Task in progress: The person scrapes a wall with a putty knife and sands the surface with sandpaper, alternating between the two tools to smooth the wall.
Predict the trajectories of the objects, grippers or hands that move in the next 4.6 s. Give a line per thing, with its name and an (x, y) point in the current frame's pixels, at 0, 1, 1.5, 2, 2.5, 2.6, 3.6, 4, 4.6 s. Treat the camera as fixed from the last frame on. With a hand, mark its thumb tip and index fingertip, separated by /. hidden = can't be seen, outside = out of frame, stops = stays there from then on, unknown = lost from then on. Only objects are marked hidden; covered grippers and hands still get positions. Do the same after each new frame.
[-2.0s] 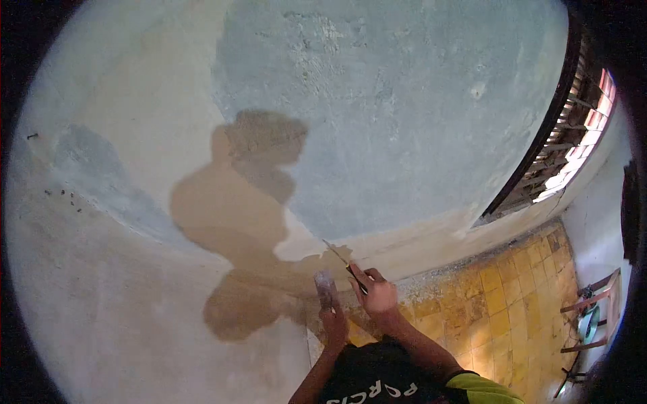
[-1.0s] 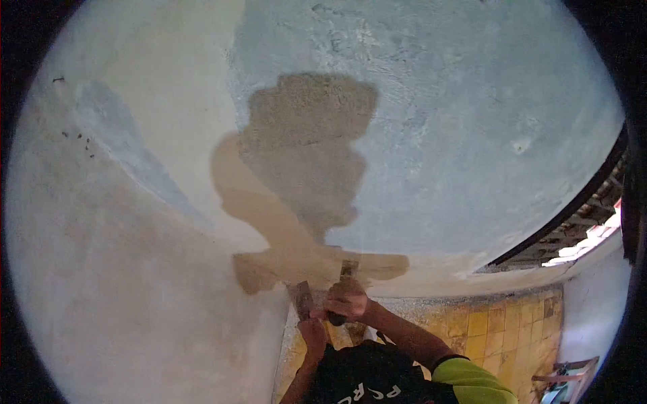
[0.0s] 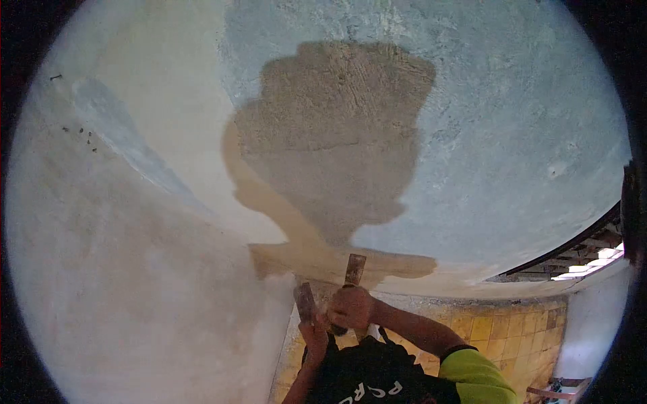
putty knife with black handle: (353, 278) (350, 282) (345, 285) (348, 279) (357, 272) (354, 280) (341, 311) (376, 318) (355, 377)
curled reddish-brown sandpaper sheet: (304, 302) (312, 304) (310, 306) (306, 309) (308, 309) (307, 309) (310, 313) (330, 329) (327, 369)
left hand: (316, 319)/(310, 306) (327, 322)/(325, 315) (319, 323)/(320, 317) (317, 322)/(316, 317) (319, 320)/(320, 325) (319, 319)/(320, 324) (320, 326)/(321, 323) (336, 337)/(334, 325) (331, 366)/(335, 359)
right hand: (327, 315)/(335, 308) (328, 320)/(342, 314) (324, 326)/(326, 320) (326, 313)/(334, 305) (326, 309)/(335, 301) (329, 312)/(337, 305) (335, 320)/(334, 308) (385, 311)/(384, 309) (351, 387)/(361, 378)

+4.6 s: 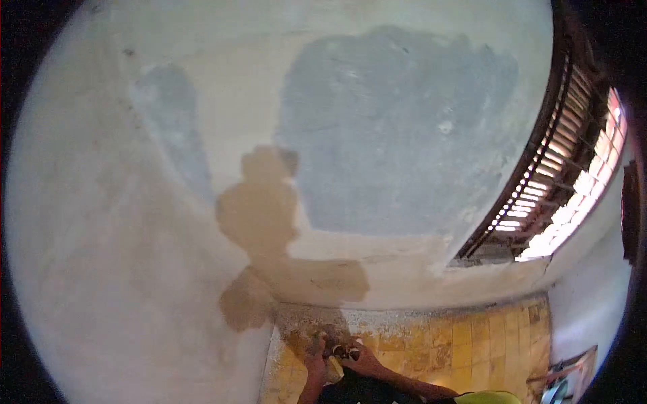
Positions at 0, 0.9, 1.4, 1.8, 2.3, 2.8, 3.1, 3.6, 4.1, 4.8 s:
putty knife with black handle: (342, 350) (342, 322) (310, 222) (301, 161) (287, 169) (317, 198) (324, 211) (342, 239) (340, 251) (341, 257)
curled reddish-brown sandpaper sheet: (314, 345) (256, 346) (229, 248) (230, 142) (262, 137) (261, 71) (281, 181) (261, 51) (299, 204) (281, 112)
left hand: (318, 340)/(321, 337) (258, 347)/(249, 333) (239, 252)/(232, 234) (239, 153)/(235, 131) (266, 152)/(271, 128) (263, 93)/(278, 70) (272, 180)/(295, 179) (264, 73)/(284, 52) (291, 215)/(307, 205) (270, 128)/(294, 117)
right hand: (340, 360)/(348, 352) (341, 334)/(341, 310) (309, 239)/(312, 211) (289, 178)/(291, 147) (278, 174)/(288, 148) (311, 198)/(327, 176) (319, 212)/(334, 190) (337, 237)/(354, 217) (336, 250)/(351, 230) (334, 256)/(350, 238)

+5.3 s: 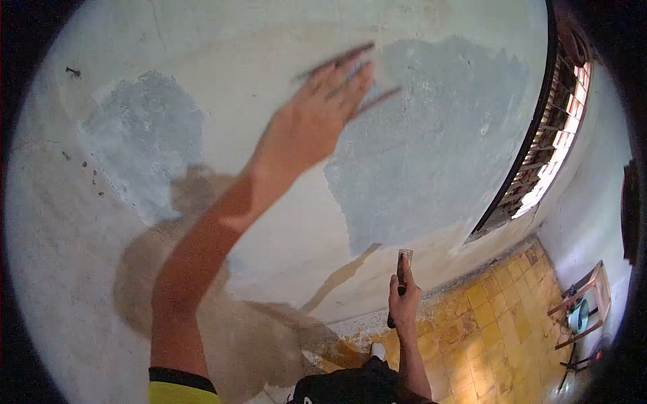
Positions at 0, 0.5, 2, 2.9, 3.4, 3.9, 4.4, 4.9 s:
putty knife with black handle: (402, 276) (396, 282) (339, 194) (338, 190) (338, 191) (340, 192) (340, 184) (343, 183)
curled reddish-brown sandpaper sheet: (349, 81) (346, 259) (248, 175) stops
left hand: (340, 109)/(372, 78) (346, 275)/(358, 257) (264, 199)/(253, 163) stops
right hand: (396, 277)/(407, 255) (389, 284)/(402, 255) (324, 200)/(333, 164) (326, 191)/(333, 159) (325, 193)/(333, 158) (326, 193)/(333, 157) stops

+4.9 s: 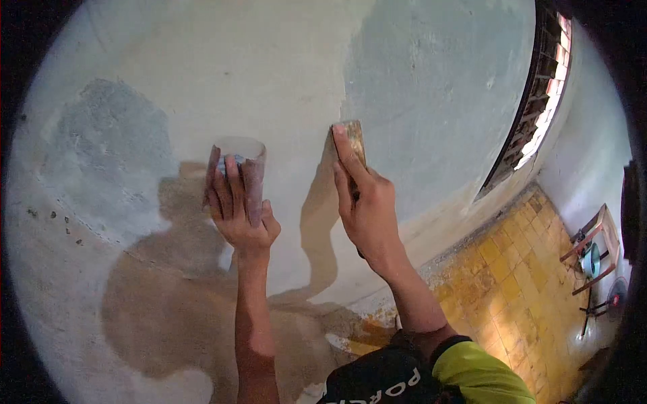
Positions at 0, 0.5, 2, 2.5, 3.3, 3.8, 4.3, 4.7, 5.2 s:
putty knife with black handle: (355, 164) (355, 166) (360, 147) (355, 166) (350, 164) (348, 157) (357, 153) (358, 158) (360, 149)
right hand: (336, 176)/(338, 129) (340, 171)/(339, 131) (343, 165)/(341, 119) (339, 168)/(339, 125) (335, 169)/(335, 129) (329, 169)/(333, 126) (341, 157)/(341, 118) (341, 160)/(343, 118) (344, 156)/(345, 113)

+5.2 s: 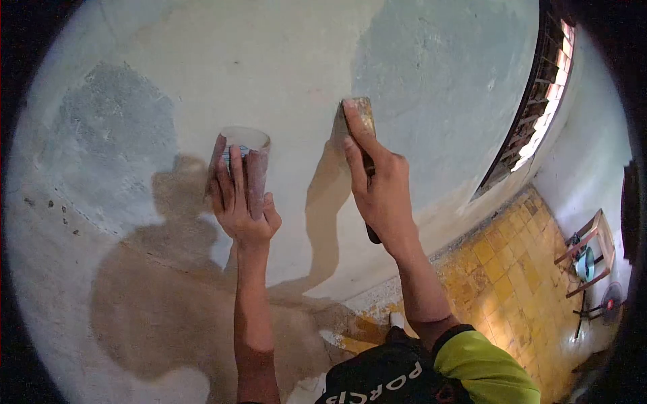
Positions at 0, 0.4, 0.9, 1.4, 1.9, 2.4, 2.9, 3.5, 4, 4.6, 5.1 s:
putty knife with black handle: (365, 143) (366, 149) (371, 114) (372, 139) (379, 125) (374, 141) (362, 141) (351, 150) stops
right hand: (348, 150)/(351, 107) (347, 148)/(351, 107) (353, 124)/(354, 84) (355, 132)/(357, 89) (364, 131)/(361, 91) (360, 144)/(356, 102) (345, 152)/(346, 109) (333, 161)/(335, 116) (334, 153)/(338, 109) stops

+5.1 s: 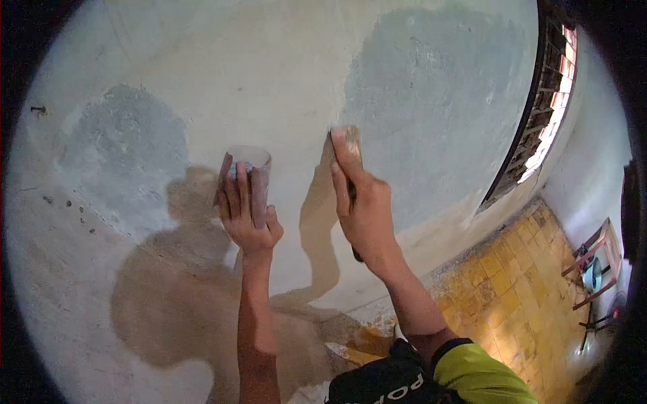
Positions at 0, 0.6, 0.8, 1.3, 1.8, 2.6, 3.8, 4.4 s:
putty knife with black handle: (350, 170) (349, 174) (351, 162) (353, 157) (356, 166) (357, 159) (362, 138) (398, 299)
right hand: (334, 172)/(337, 129) (334, 169)/(338, 129) (334, 166)/(338, 126) (337, 158)/(341, 121) (339, 159)/(343, 121) (340, 156)/(344, 117) (346, 136)/(350, 96) (385, 293)/(388, 266)

